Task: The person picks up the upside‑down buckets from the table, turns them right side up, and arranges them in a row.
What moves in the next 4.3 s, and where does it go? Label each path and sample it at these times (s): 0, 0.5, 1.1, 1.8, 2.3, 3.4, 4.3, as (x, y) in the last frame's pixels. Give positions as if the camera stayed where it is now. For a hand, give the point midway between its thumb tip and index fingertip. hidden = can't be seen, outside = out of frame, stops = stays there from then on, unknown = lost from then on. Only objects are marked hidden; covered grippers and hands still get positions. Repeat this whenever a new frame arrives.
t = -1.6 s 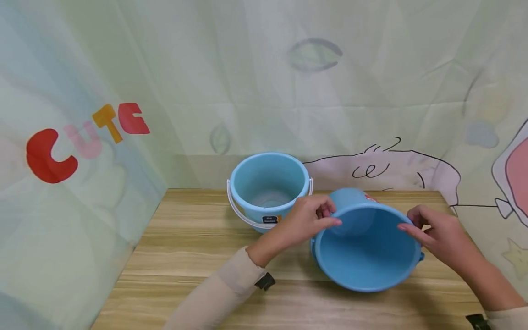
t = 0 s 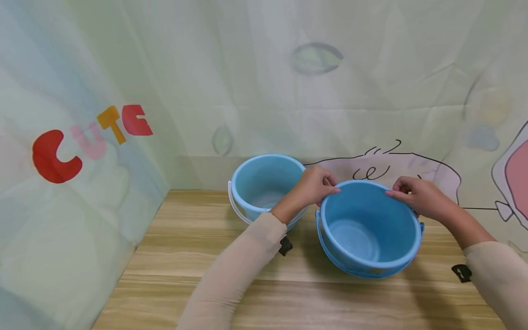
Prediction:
blue bucket with blue handle: (369, 229) (368, 230) (368, 230) (366, 230) (366, 231) (366, 215) (366, 206)
left hand: (328, 189) (326, 190) (328, 183) (320, 207) (322, 211) (321, 196) (321, 185)
right hand: (377, 195) (374, 194) (385, 192) (398, 211) (393, 215) (390, 200) (387, 190)

